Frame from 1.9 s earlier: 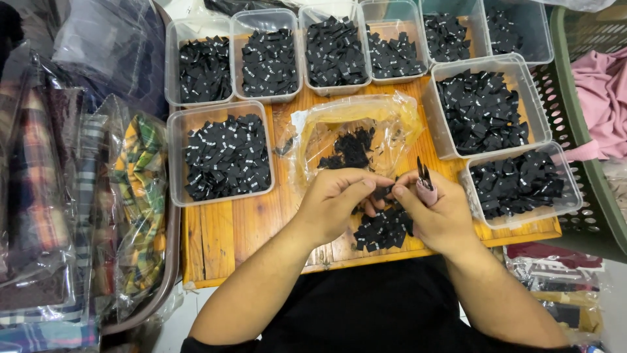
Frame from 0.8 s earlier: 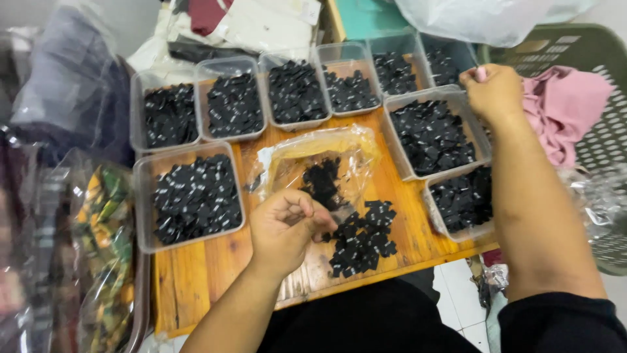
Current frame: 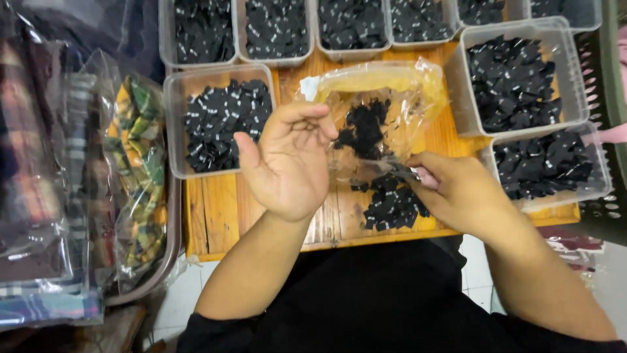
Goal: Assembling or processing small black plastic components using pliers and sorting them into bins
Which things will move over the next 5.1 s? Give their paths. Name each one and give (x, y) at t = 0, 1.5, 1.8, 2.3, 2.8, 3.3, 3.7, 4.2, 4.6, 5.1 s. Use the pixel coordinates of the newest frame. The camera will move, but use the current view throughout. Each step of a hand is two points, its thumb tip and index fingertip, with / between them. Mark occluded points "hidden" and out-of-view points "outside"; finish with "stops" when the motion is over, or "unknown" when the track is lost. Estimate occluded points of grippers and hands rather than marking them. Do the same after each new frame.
pink-handled thread snips: (419, 175) (448, 177) (447, 178) (443, 188) (436, 207) (425, 203) (450, 190) (451, 178) (438, 175) (427, 155)
left hand: (235, 139)/(321, 117) (401, 197)/(412, 192) (398, 205)/(396, 186) (398, 192)/(403, 185) (367, 187)/(369, 180) (367, 188)/(366, 181) (375, 193)/(389, 198) (394, 200)/(396, 190) (404, 198)/(403, 195) (385, 187)/(389, 189)
right hand: (415, 183)/(407, 171) (429, 176)/(426, 176) (427, 184)/(423, 185) (424, 191)/(416, 195) (418, 211)/(417, 197) (408, 209)/(408, 199) (426, 204)/(422, 199) (423, 191)/(419, 193) (409, 184)/(405, 186) (403, 154)/(400, 131)

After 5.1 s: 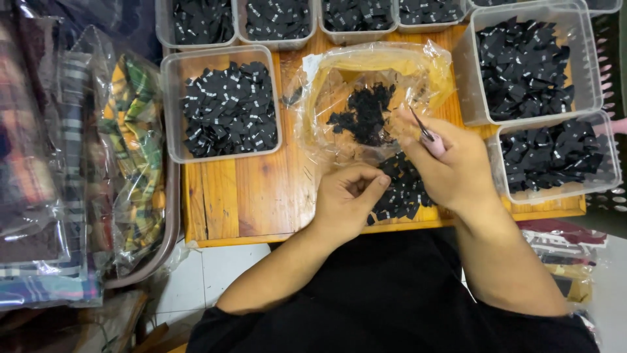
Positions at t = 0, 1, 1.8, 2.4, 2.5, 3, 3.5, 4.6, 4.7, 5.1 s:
pink-handled thread snips: (430, 140) (444, 173) (439, 138) (430, 138) (425, 134) (399, 154) stops
small black label: hidden (395, 173) (396, 139) (391, 136) (389, 133) (383, 135) (385, 137) stops
left hand: (386, 173)/(390, 174) (388, 174)/(388, 162) (382, 131)/(384, 129) (386, 135)/(389, 123) (380, 136)/(383, 126) (378, 138)/(381, 134) (381, 142)/(384, 138) (380, 140)/(383, 136) (380, 140)/(383, 137) (382, 146)/(385, 143)
right hand: (406, 139)/(403, 114) (413, 180)/(411, 167) (408, 135)/(408, 131) (407, 138)/(397, 135) (422, 137)/(400, 136) (405, 158)/(397, 163) (403, 159)/(397, 162) (402, 157)/(396, 168) stops

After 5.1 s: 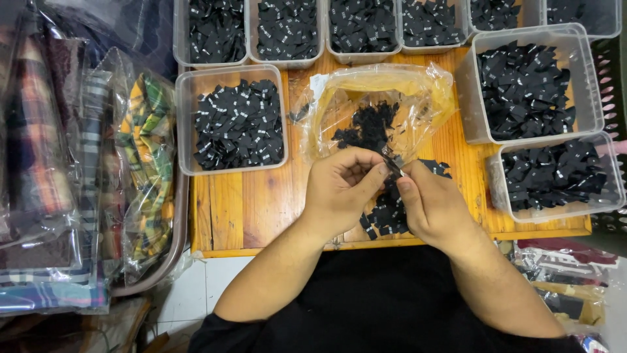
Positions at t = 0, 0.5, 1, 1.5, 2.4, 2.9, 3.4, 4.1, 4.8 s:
pink-handled thread snips: (401, 174) (398, 171) (416, 164) (422, 172) (417, 170) (430, 169) (450, 169) outside (606, 23)
small black label: (387, 161) (386, 160) (383, 152) (383, 157) (385, 165) (391, 160) (402, 172) hidden hidden
left hand: (383, 166)/(386, 163) (381, 164)/(386, 162) (378, 159)/(384, 143) (378, 159)/(378, 149) (376, 162)/(375, 154) (383, 163)/(377, 144) (391, 173)/(390, 154) (387, 188)/(377, 189) (374, 183)/(359, 195)
right hand: (402, 176)/(397, 185) (403, 173)/(399, 186) (426, 165)/(408, 181) (413, 183)/(414, 171) (420, 175)/(401, 190) (411, 179)/(405, 170) (414, 171)/(416, 164) (616, 4)/(611, 12) (563, 32)/(574, 3)

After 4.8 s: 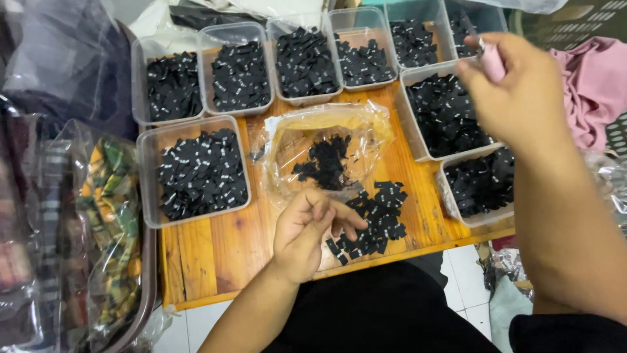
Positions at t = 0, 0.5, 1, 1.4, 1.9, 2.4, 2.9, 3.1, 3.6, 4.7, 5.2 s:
pink-handled thread snips: (489, 59) (399, 190) (352, 215) (355, 215) (358, 207) (356, 212) (359, 213) (361, 210) (357, 214) (355, 206) (354, 205)
left hand: (330, 210)/(318, 223) (298, 230)/(293, 219) (346, 204)/(345, 206) (349, 205)/(348, 209) (352, 203)/(342, 194) (363, 218)/(346, 182) (363, 218)/(344, 183) (363, 219)/(347, 182) (363, 218)/(345, 183) (361, 211)/(344, 178) (363, 211)/(346, 178)
right hand: (460, 68)/(464, 45) (397, 210)/(392, 192) (360, 226)/(350, 217) (359, 225)/(348, 228) (351, 223)/(359, 193) (353, 222)/(353, 216) (362, 227)/(354, 219) (358, 225)/(356, 209) (357, 236)/(361, 215) (360, 224)/(360, 207) (357, 222)/(361, 199)

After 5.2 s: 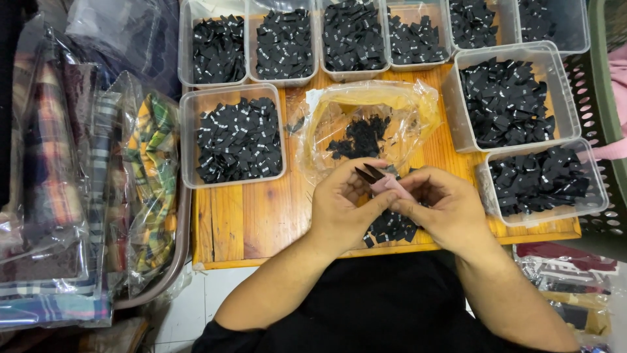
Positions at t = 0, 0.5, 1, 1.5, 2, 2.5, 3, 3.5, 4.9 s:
pink-handled thread snips: (389, 188) (387, 184) (388, 186) (403, 207) (468, 175) (416, 210) (404, 216) (407, 220) (458, 196)
left hand: (399, 194)/(385, 159) (390, 192)/(371, 149) (390, 191)/(367, 149) (410, 217)/(398, 169) (385, 185)/(383, 176) (365, 217)/(354, 208) (385, 231)/(366, 217) (391, 226)/(371, 219) (364, 192)/(364, 186)
right hand: (388, 206)/(395, 184) (401, 199)/(399, 186) (397, 202)/(403, 179) (393, 211)/(380, 159) (461, 172)/(443, 189) (394, 216)/(401, 180) (391, 215)/(390, 191) (395, 220)/(392, 197) (435, 198)/(452, 163)

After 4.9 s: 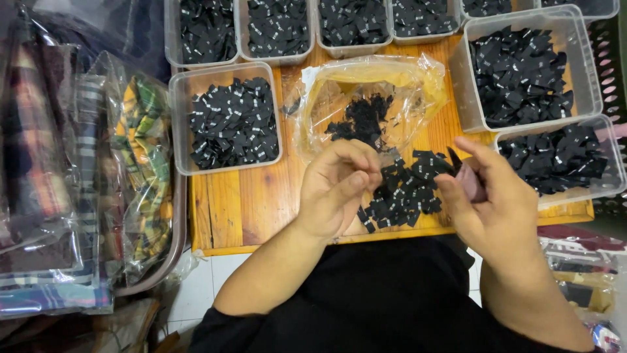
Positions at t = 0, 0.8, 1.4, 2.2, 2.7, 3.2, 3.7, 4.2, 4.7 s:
pink-handled thread snips: (466, 178) (407, 187) (452, 179) (441, 177) (428, 184) (439, 170) (432, 161) (411, 161) (402, 156)
small black label: hidden hidden (410, 183) (400, 172) (392, 167) (393, 163) (388, 160) (372, 151) (378, 140)
left hand: (365, 176)/(364, 169) (339, 169)/(331, 120) (406, 194)/(415, 171) (397, 176)/(394, 168) (390, 169)/(387, 160) (386, 165)/(389, 150) (380, 169)/(386, 150) (368, 156)/(371, 141) (376, 144)/(376, 133)
right hand: (442, 181)/(461, 142) (396, 194)/(393, 176) (421, 187)/(420, 180) (406, 174)/(410, 143) (394, 178)/(391, 172) (405, 163)/(402, 156) (399, 154)/(397, 149) (415, 160)/(384, 155) (403, 157)/(390, 150)

